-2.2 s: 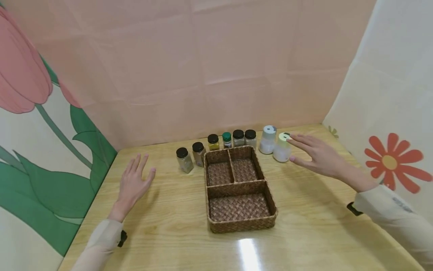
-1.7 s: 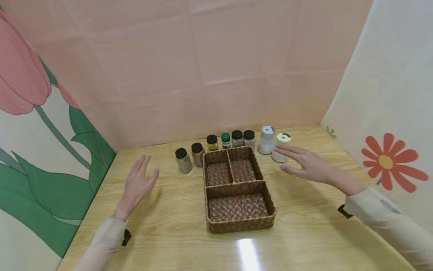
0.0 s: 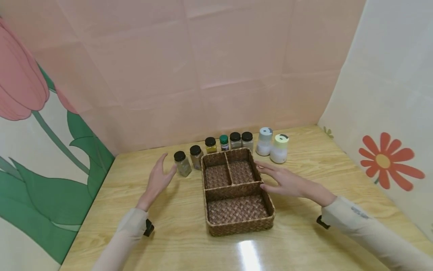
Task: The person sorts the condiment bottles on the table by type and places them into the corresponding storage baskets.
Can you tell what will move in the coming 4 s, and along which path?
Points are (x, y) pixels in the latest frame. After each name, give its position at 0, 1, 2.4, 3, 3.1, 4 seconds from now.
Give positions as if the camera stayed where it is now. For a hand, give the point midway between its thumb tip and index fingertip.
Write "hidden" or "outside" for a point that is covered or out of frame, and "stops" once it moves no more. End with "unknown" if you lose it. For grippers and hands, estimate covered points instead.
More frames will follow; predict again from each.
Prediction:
black-lidded jar of pale spice: (182, 163) (182, 163) (182, 161) (185, 158) (186, 157) (208, 154)
left hand: (183, 158) (193, 157) (192, 154) (195, 151) (196, 149) (219, 146)

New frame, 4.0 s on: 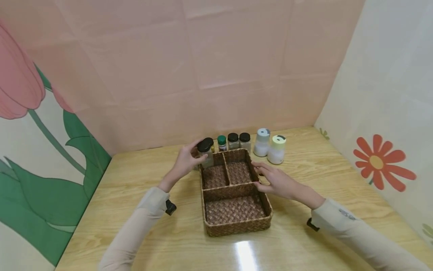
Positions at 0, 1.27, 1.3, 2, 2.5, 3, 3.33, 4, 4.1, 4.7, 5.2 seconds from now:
black-lidded jar of pale spice: (206, 154) (213, 163) stops
left hand: (217, 146) (228, 156) (228, 156) (226, 154) (227, 154) (218, 149) (212, 147) (204, 146) stops

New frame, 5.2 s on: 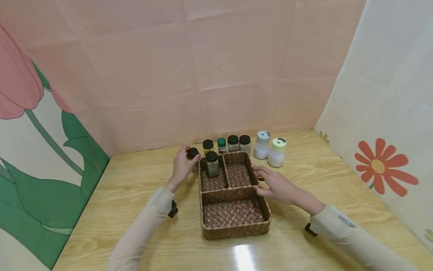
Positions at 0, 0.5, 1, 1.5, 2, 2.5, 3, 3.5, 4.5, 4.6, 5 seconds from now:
black-lidded jar of brown spice: (194, 159) (194, 159) (193, 159) (191, 157) (188, 155) (187, 151) (189, 149) (193, 151) (210, 166) (212, 167) (215, 171)
left hand: (207, 150) (207, 151) (207, 150) (203, 147) (199, 145) (198, 140) (199, 138) (205, 139) (223, 153) (225, 155) (229, 160)

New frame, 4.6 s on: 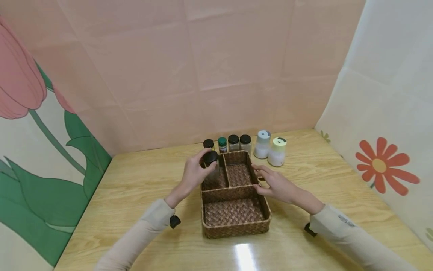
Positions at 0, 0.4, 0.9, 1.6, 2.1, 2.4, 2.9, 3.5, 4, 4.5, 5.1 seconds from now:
left hand: (225, 155) (229, 159) (230, 164) (229, 165) (228, 162) (228, 162) (226, 157) (220, 150) (218, 142) stops

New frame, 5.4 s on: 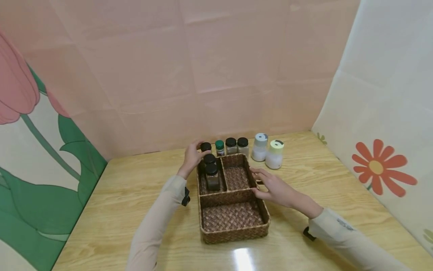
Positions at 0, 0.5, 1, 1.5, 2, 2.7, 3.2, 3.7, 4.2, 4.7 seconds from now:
black-lidded jar of yellow spice: (206, 148) (205, 149) (201, 149) (197, 146) (193, 140) (194, 141) (194, 143) (197, 149) (201, 156) (206, 166)
left hand: (220, 146) (219, 145) (215, 142) (208, 135) (204, 129) (204, 129) (205, 131) (207, 136) (211, 142) (217, 152)

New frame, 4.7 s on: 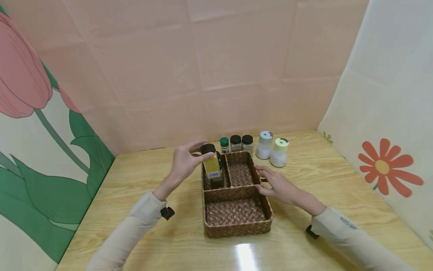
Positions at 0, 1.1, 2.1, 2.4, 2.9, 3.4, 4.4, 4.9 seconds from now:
black-lidded jar of yellow spice: (211, 161) (217, 177) stops
left hand: (222, 148) (230, 172) (231, 179) (231, 180) (228, 178) (220, 176) (214, 178) (214, 178)
right hand: (266, 176) (266, 175) (266, 178) (266, 175) (266, 175) (265, 176) (272, 161) (285, 144)

